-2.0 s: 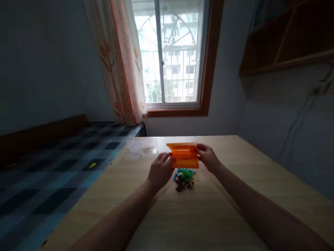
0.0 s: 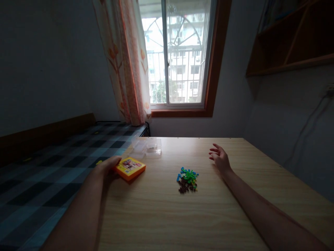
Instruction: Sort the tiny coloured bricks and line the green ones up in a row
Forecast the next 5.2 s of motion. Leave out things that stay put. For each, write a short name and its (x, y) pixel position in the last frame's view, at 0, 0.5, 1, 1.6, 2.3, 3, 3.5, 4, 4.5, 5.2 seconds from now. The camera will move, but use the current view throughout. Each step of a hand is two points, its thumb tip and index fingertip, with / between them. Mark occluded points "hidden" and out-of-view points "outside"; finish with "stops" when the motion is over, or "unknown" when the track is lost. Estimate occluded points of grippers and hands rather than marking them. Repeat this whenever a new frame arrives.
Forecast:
orange plastic box with yellow label: (130, 168) (127, 165) (134, 162) stops
left hand: (126, 161)/(125, 165) (125, 162)/(118, 165) (133, 157)/(124, 162) (157, 155)/(155, 159) (174, 168)/(174, 164) (198, 183)/(199, 178) (193, 179)/(195, 179) (194, 178)/(198, 176) (197, 182)/(199, 181) (190, 181)/(196, 181)
right hand: (212, 154)/(212, 145) (212, 155)/(213, 146) (208, 159)/(205, 152) (186, 186)/(184, 164) (186, 173)/(186, 157) (206, 159)/(200, 158) unknown

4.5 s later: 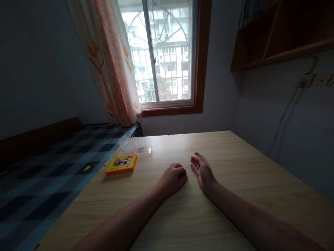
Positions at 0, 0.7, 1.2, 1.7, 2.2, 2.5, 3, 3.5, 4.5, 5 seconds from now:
orange plastic box with yellow label: (122, 164) (122, 164) (122, 164) (122, 164) (122, 164) (122, 164) (122, 164) (122, 164) (120, 166) (113, 168)
pile of tiny coloured bricks: (181, 176) (179, 175) (178, 174) (179, 175) (178, 175) (176, 175) (172, 176) (171, 176) (144, 171) (137, 167)
left hand: (186, 177)/(187, 177) (179, 177)/(184, 177) (184, 178)/(182, 167) (184, 177)/(185, 177) (180, 176)/(182, 176) (179, 175)/(182, 176) (159, 153)/(161, 154) (118, 153)/(123, 152) (129, 163)/(130, 162) (123, 164)/(124, 164)
right hand: (198, 156)/(194, 153) (192, 164)/(189, 156) (190, 169)/(188, 154) (192, 164)/(192, 153) (193, 165)/(191, 154) (192, 165)/(187, 157) (185, 169)/(182, 158) (171, 190)/(169, 165) (138, 177)/(139, 172) (132, 170)/(134, 165)

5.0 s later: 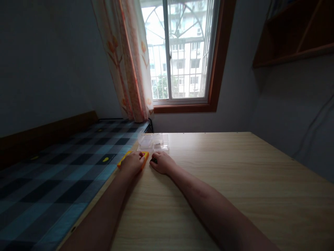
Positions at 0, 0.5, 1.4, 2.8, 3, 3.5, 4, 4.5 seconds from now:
left hand: (143, 157)/(143, 157) (142, 156)/(142, 157) (142, 157)/(142, 159) (192, 176)/(192, 162) (197, 161)/(191, 151) (186, 152)/(180, 145) (186, 153)/(182, 147) (188, 153)/(185, 149)
right hand: (151, 164)/(152, 159) (175, 142)/(169, 144) (164, 152)/(163, 148) (215, 151)/(216, 146) (211, 150)/(212, 145) (212, 151)/(213, 145) unknown

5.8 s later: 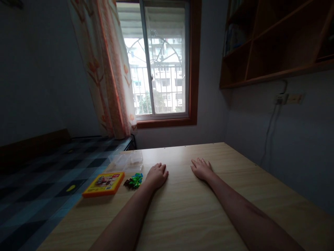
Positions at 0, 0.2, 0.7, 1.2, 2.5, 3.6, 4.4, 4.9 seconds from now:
pile of tiny coloured bricks: (134, 181) (134, 181) (134, 181) (134, 181) (139, 181) hidden hidden (173, 191)
left hand: (167, 172)/(166, 167) (168, 171)/(167, 169) (170, 175)/(168, 174) (161, 179)/(160, 180) (138, 170)/(141, 172) (143, 172)/(144, 173) (158, 183)/(161, 180) (175, 194)/(178, 188)

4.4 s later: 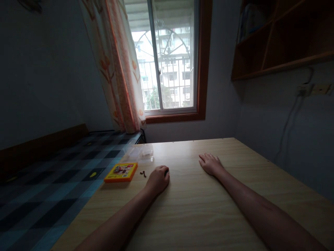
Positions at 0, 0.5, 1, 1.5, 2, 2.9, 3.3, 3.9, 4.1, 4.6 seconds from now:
pile of tiny coloured bricks: hidden (182, 181) (175, 186) (175, 186) (182, 185) (195, 210) (195, 208) (189, 209) stops
left hand: (168, 173)/(171, 171) (183, 183)/(187, 178) (154, 166)/(150, 164) (162, 171)/(163, 167) (185, 180)/(189, 179) (203, 217)/(206, 204) (201, 210)/(205, 203) (182, 184)/(184, 187) stops
right hand: (200, 160)/(201, 155) (201, 160)/(201, 155) (201, 160)/(201, 156) (199, 163)/(199, 158) (196, 168)/(195, 159) (196, 170)/(194, 165) (198, 174)/(194, 167) (196, 193)/(193, 191) (196, 197)/(192, 195) (195, 196)/(190, 192)

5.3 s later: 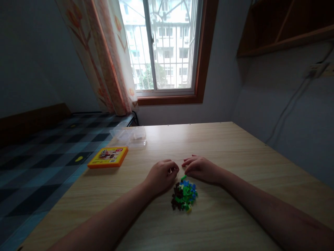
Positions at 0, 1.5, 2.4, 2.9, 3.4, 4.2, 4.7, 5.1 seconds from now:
tiny green brick: hidden hidden (182, 178) (184, 168) stops
left hand: (176, 171)/(178, 174) (173, 171)/(180, 172) (175, 170)/(177, 171) (173, 168)/(177, 167) (172, 167)/(172, 169) (179, 193)/(176, 195) (177, 202)/(178, 205) (174, 200)/(174, 204)
right hand: (186, 175)/(185, 176) (186, 193)/(182, 195) (184, 177)/(182, 180) (186, 166)/(183, 168) (187, 168)/(186, 169) (191, 190)/(186, 192) stops

